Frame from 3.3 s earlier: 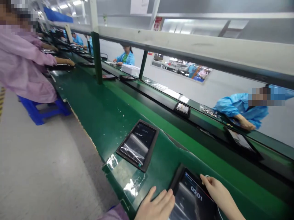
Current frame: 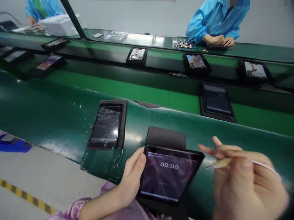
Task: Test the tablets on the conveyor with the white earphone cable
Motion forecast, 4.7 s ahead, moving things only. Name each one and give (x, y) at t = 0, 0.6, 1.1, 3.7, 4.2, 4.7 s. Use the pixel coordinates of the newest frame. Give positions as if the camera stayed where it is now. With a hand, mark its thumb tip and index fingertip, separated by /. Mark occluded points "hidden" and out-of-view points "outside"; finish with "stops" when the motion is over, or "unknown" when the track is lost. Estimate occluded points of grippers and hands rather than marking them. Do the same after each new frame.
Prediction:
white earphone cable: hidden hidden (275, 212) (201, 173) stops
black tablet on foam pad: (169, 175) (185, 202) (189, 199) hidden (168, 160) (170, 160)
left hand: (141, 152)/(152, 148) (139, 194)/(162, 192) (145, 187)/(158, 179) unknown

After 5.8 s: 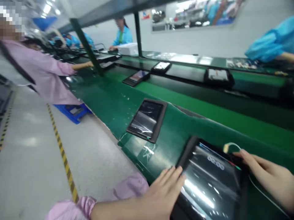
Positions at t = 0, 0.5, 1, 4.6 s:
black tablet on foam pad: (211, 183) (210, 191) (209, 201) outside
tablet in black foam tray: (137, 77) (137, 77) (137, 77) (207, 130)

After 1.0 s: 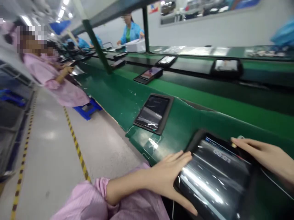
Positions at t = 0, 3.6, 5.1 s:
white earphone cable: (269, 177) hidden (272, 168)
black tablet on foam pad: (214, 180) outside outside
tablet in black foam tray: (149, 75) (215, 121) (209, 179)
left hand: outside/(194, 153) (186, 131)/(193, 122) outside/(192, 185)

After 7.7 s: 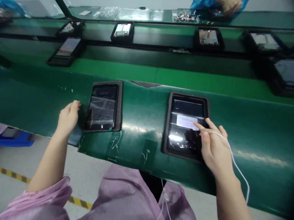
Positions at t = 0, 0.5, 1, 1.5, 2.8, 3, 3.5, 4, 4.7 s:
white earphone cable: (232, 156) (232, 179) (217, 184) (201, 139) (163, 90) (162, 88) (163, 104) (178, 126) (184, 143)
black film-covered tablet on foam pad: (103, 107) (107, 109) (134, 123) (140, 129) (147, 131) (148, 132) (143, 139) (143, 171) (136, 139)
tablet in black foam tray: (186, 127) (187, 125) (196, 136) (212, 143) stops
left hand: (76, 99)/(81, 102) (94, 93)/(97, 100) (123, 110)/(125, 109) (133, 134)/(130, 118) (134, 152)/(127, 127) (137, 157)/(125, 126) (118, 137)/(130, 128) (119, 159)/(129, 169) (123, 113)/(133, 120)
right hand: (202, 133)/(192, 130) (203, 155)/(196, 157) (197, 175)/(192, 171) (187, 118)/(191, 122) (151, 95)/(155, 98) (149, 92)/(155, 96) (144, 101)/(154, 114) (152, 141)/(159, 148) outside/(128, 218)

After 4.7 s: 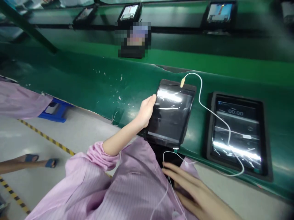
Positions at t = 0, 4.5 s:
white earphone cable: (221, 121) (202, 103)
black film-covered tablet on foam pad: (170, 114) (167, 107)
left hand: (157, 92)/(163, 101) (167, 144)/(157, 102)
right hand: (174, 192)/(161, 173) (187, 84)/(185, 88)

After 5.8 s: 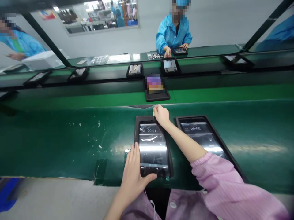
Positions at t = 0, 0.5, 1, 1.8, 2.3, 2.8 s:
white earphone cable: (155, 114) (188, 112) (242, 109) (248, 135) (239, 145) hidden
black film-covered tablet on foam pad: (153, 147) (149, 135) (141, 86) (150, 86) stops
tablet in black foam tray: (204, 142) (204, 142) (204, 142) (195, 151) (186, 176) (188, 166)
left hand: (151, 171)/(136, 144) (146, 163)/(132, 136) (135, 99)/(124, 88) (175, 144)/(175, 137) (161, 155)/(161, 144) (164, 149)/(169, 152)

